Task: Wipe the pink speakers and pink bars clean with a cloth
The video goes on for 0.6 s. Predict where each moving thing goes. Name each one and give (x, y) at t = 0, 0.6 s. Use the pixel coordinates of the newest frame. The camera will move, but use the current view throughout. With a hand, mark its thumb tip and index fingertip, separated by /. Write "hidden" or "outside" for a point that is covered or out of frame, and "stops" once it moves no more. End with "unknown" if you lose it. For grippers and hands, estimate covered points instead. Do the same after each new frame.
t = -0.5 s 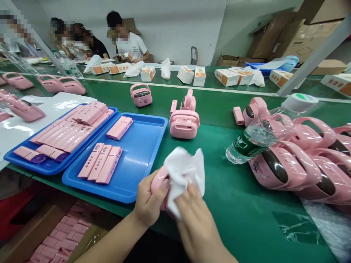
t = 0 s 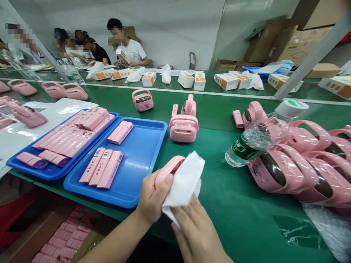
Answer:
left hand: (173, 174)/(180, 175) (173, 170)/(180, 162)
right hand: (183, 207)/(176, 183) (183, 199)/(179, 176)

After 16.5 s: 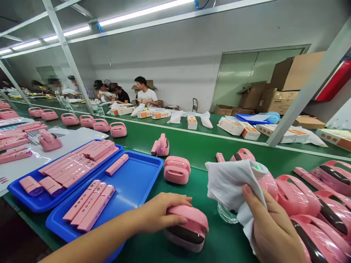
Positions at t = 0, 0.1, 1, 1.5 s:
white cloth: hidden (230, 197) (175, 216) (168, 214)
pink speaker with handle: (186, 227) (185, 233) (158, 232) (154, 228)
left hand: (187, 235)/(194, 208) (189, 233)/(193, 212) (160, 197)/(169, 201) (164, 198)/(169, 203)

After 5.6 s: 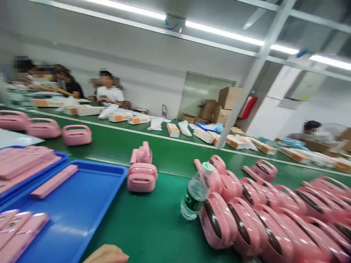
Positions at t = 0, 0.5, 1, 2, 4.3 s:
white cloth: hidden hidden hidden (139, 215) (157, 262)
pink speaker with handle: (142, 178) (147, 179) outside (114, 258) (142, 219)

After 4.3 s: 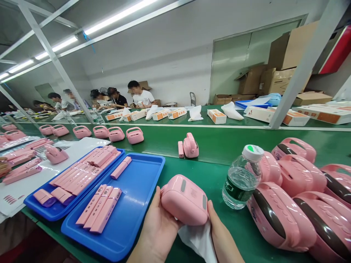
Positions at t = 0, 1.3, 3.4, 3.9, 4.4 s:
white cloth: (199, 240) (180, 212) hidden hidden (229, 154)
pink speaker with handle: (184, 200) (164, 230) hidden hidden hidden
pink speaker with handle: (135, 136) (135, 136) (135, 136) (135, 136) (152, 140)
left hand: (163, 187)/(170, 184) (165, 213)/(169, 208) (139, 194)/(146, 186) (140, 132)/(138, 129) (150, 130)/(150, 129)
right hand: (207, 198)/(188, 198) (171, 252)/(171, 222) unknown

